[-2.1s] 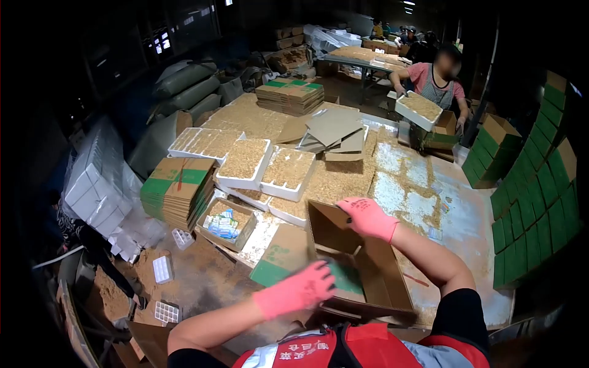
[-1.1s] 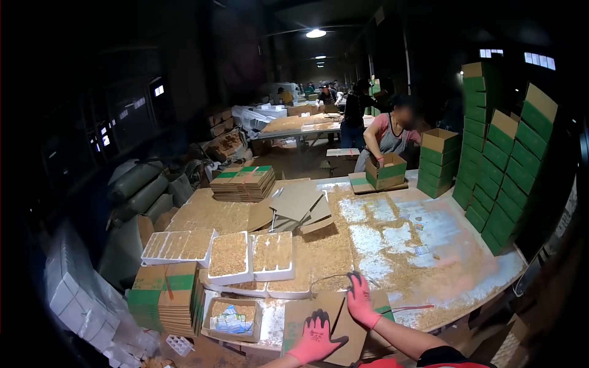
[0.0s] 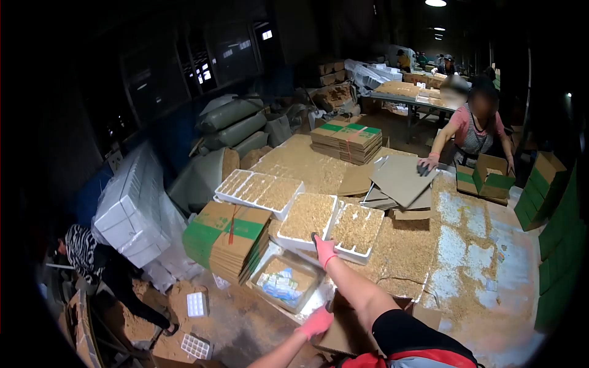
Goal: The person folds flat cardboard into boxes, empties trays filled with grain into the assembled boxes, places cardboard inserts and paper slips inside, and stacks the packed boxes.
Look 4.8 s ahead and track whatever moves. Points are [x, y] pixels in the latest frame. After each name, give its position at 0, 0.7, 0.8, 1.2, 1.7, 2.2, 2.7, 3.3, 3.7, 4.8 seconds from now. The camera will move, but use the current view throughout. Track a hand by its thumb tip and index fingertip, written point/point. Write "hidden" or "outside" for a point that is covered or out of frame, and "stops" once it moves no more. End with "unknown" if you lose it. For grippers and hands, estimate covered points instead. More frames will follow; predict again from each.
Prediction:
green and brown folding box: [348, 329] [342, 313] [339, 316] [370, 329] [379, 317] [363, 322] [363, 322] [363, 322] [363, 322] [383, 323]
white foam tray of grain: [307, 219] [393, 337] [387, 346] [365, 329] [365, 329] [365, 329] [365, 329] hidden hidden hidden
cardboard insert sheet: hidden hidden hidden [407, 217] [411, 215] [383, 284] [370, 325] [358, 324] [362, 321] [379, 326]
printed paper slip: hidden hidden hidden hidden hidden hidden hidden [271, 281] [275, 278] [373, 304]
left hand: [331, 311]/[328, 300] [348, 292]/[354, 296] [355, 293]/[361, 298] [339, 300]/[339, 296] [343, 300]/[338, 294] [280, 290]/[270, 282] [279, 283]/[269, 275] [268, 274]/[264, 272] [270, 276]/[264, 271] [350, 301]/[355, 290]
right hand: [313, 236]/[329, 241] [441, 328]/[438, 318] [433, 337]/[433, 331] [401, 324]/[403, 318] [409, 226]/[408, 216] [428, 280]/[431, 259] [400, 329]/[401, 320] [371, 345]/[366, 326] [376, 346]/[375, 331] [398, 321]/[403, 305]

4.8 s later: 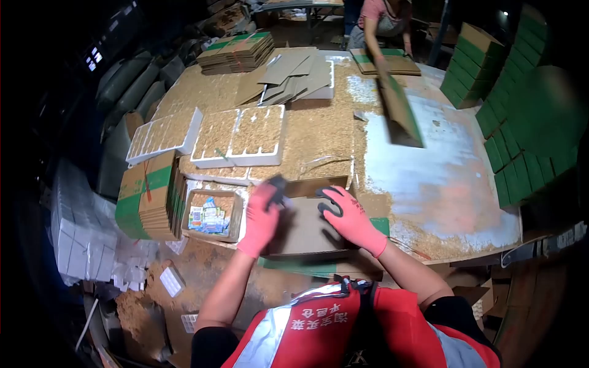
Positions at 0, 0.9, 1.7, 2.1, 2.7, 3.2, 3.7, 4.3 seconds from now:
green and brown folding box: [308, 221] [386, 210] [458, 210] stops
green and brown folding box: [354, 262] [354, 262] [336, 233] [304, 231] [348, 278] [359, 268] [321, 277] [294, 270]
cardboard insert sheet: [306, 226] [391, 206] [462, 212] stops
printed paper slip: [286, 201] hidden hidden hidden [453, 218] [453, 218] [453, 218] hidden
left hand: [265, 207]/[267, 193] [356, 210]/[364, 216] [270, 226]/[255, 225] [237, 217]/[220, 203] [313, 241]/[324, 221] [273, 277]/[281, 258] [306, 242]/[299, 222] [290, 267]/[279, 226]
right hand: [325, 214]/[324, 194] [442, 210]/[436, 207] [365, 235]/[382, 222] [383, 224]/[389, 208] [355, 206]/[358, 173] [355, 197]/[351, 190] [327, 244]/[324, 229] [333, 202]/[346, 188]

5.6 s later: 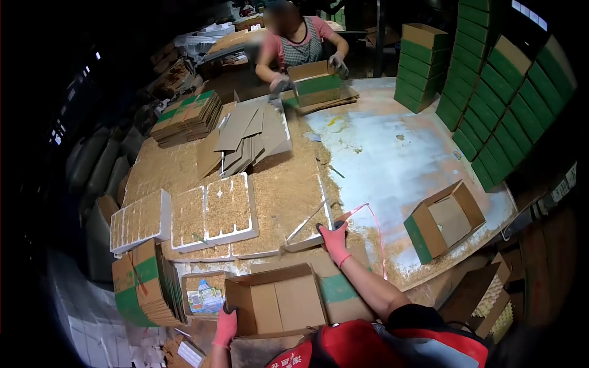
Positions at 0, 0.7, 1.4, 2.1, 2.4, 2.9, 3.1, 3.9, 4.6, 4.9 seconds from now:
green and brown folding box: [274, 302] [276, 295] [252, 291] [270, 279] [266, 277] [266, 277] [266, 277] [279, 276] [367, 234] [443, 200]
white foam tray of grain: [304, 221] [342, 304] [292, 280] [276, 280] [275, 278] [275, 278] [275, 278] hidden hidden hidden
cardboard insert sheet: hidden hidden hidden hidden [251, 154] [280, 140] [269, 267] [277, 280] [358, 218] [442, 193]
left hand: [235, 309]/[231, 299] [258, 281]/[265, 276] [246, 295]/[239, 283] [231, 291]/[226, 282] [206, 298]/[199, 289] [196, 297]/[189, 290] [197, 285]/[186, 275] [242, 292]/[241, 280] [342, 244]/[371, 247] [447, 210]/[457, 216]
right hand: [321, 223]/[343, 217] [397, 287]/[391, 277] [298, 246]/[302, 247] [268, 267]/[264, 259] [258, 145]/[271, 141] [288, 182]/[280, 175] [291, 293]/[289, 290] [306, 268]/[307, 259] [444, 204]/[447, 196] [464, 234]/[463, 229]

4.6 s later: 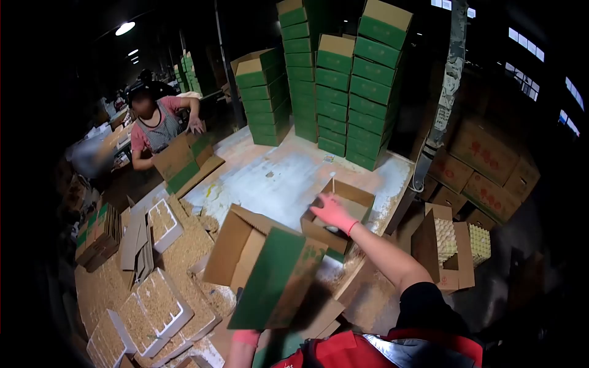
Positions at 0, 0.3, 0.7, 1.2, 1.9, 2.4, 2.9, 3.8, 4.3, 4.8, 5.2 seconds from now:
green and brown folding box: [262, 269] [325, 204] [349, 208] stops
green and brown folding box: [304, 329] [304, 329] [304, 329] [271, 330] [248, 321] [256, 330] [253, 352] [235, 346] [233, 343] [242, 339] [225, 353]
white foam tray of grain: [162, 304] [162, 304] [162, 304] [162, 304] [162, 304] [162, 304] [162, 304] [162, 304] [160, 302] [164, 301] [220, 352]
cardboard insert sheet: [248, 260] [318, 201] [347, 206] stops
left hand: [240, 286]/[264, 276] [316, 213]/[332, 211] [325, 219]/[313, 224] [237, 352]/[224, 359] [236, 339]/[216, 322] outside [253, 351]/[235, 340] outside [195, 365]/[189, 358] [196, 360]/[191, 354] [187, 349]/[193, 344]
right hand: [312, 210]/[314, 202] [359, 218]/[357, 215] [363, 212]/[356, 198] [298, 305]/[305, 285] [263, 296]/[251, 270] [234, 289]/[225, 287] [240, 330]/[229, 317] outside [171, 307]/[180, 299] [175, 293]/[177, 285] [213, 328]/[215, 320]

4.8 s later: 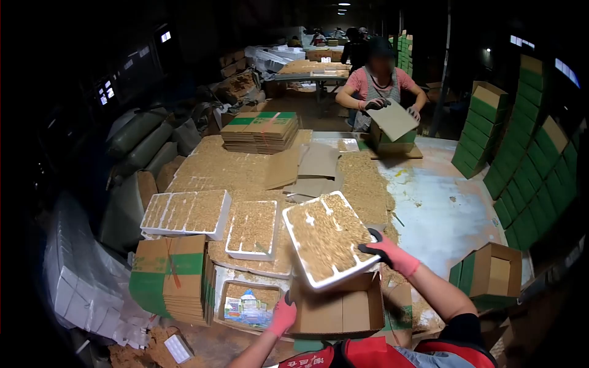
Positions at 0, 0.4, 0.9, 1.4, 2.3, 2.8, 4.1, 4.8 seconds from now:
green and brown folding box: [336, 308] [309, 306] [341, 306] [342, 303] [342, 303] [342, 299] [505, 255] [512, 268]
green and brown folding box: [396, 313] [396, 313] [396, 313] [396, 313] [396, 313] [396, 313] [396, 313] [363, 324]
white foam tray of grain: [329, 239] [348, 318] [335, 306] [328, 295] hidden hidden hidden hidden
cardboard insert sheet: hidden hidden [309, 193] [308, 185] [334, 305] [336, 306] [508, 253] [519, 265]
printed paper slip: hidden hidden hidden hidden [252, 272] [344, 299] [510, 253] [519, 264]
left hand: [294, 301]/[292, 292] [303, 290]/[310, 289] [297, 296]/[295, 284] [256, 319]/[253, 310] [247, 283]/[247, 274] [295, 301]/[294, 283] [499, 252]/[493, 251] [301, 320]/[288, 315]
right hand: [363, 246]/[360, 238] [382, 300]/[376, 291] [347, 299]/[346, 291] [321, 187]/[323, 191] [354, 328]/[351, 321] [389, 295]/[386, 288] [514, 291]/[511, 288] [404, 316]/[417, 306]

